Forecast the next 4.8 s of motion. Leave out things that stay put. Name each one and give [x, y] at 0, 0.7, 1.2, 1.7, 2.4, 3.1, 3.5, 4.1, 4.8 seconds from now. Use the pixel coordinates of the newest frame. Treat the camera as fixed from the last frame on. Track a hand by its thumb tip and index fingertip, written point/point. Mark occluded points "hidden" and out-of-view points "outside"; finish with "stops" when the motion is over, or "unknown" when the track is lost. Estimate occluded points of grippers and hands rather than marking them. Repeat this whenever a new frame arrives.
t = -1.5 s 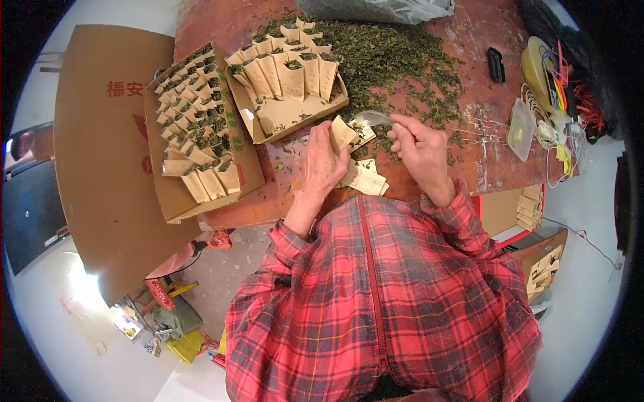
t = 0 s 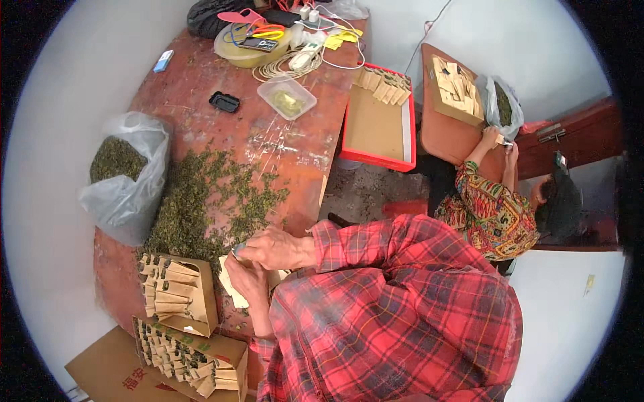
small kraft paper pouch: [240, 254] [242, 257] [237, 264] [238, 259] [237, 263] [235, 267] [237, 267] [239, 263] [233, 253]
metal spoon: hidden hidden hidden hidden hidden [216, 261] [216, 177] [207, 187] [215, 197]
left hand: [255, 257]/[231, 251] [253, 260]/[235, 253] [251, 263]/[230, 259] [243, 256]/[232, 259] [251, 262]/[234, 262] [247, 269]/[225, 270] [248, 269]/[226, 269] [249, 265]/[227, 265] [246, 255]/[226, 255]
right hand: [254, 259]/[253, 256] [256, 265]/[245, 262] [250, 255]/[238, 260] [243, 246]/[236, 250] [241, 252]/[233, 258] [230, 247]/[218, 251] [224, 169]/[221, 165] [205, 182]/[204, 182] [212, 188]/[214, 190]

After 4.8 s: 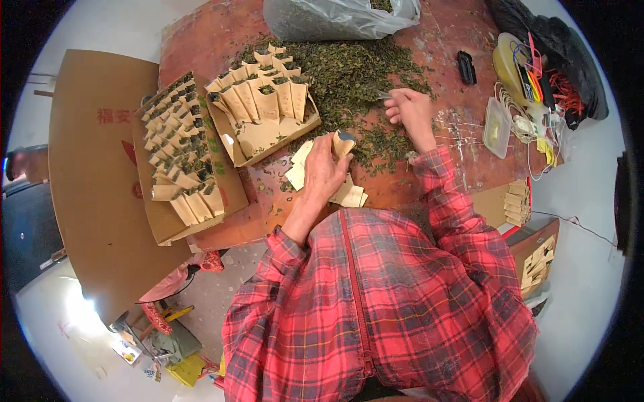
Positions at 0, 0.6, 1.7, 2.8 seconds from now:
metal spoon: [383, 97] [377, 119] [356, 124] [361, 102]
right hand: [394, 92]/[388, 92] [388, 116]/[383, 116] [379, 139]/[371, 127] [372, 96]/[366, 97]

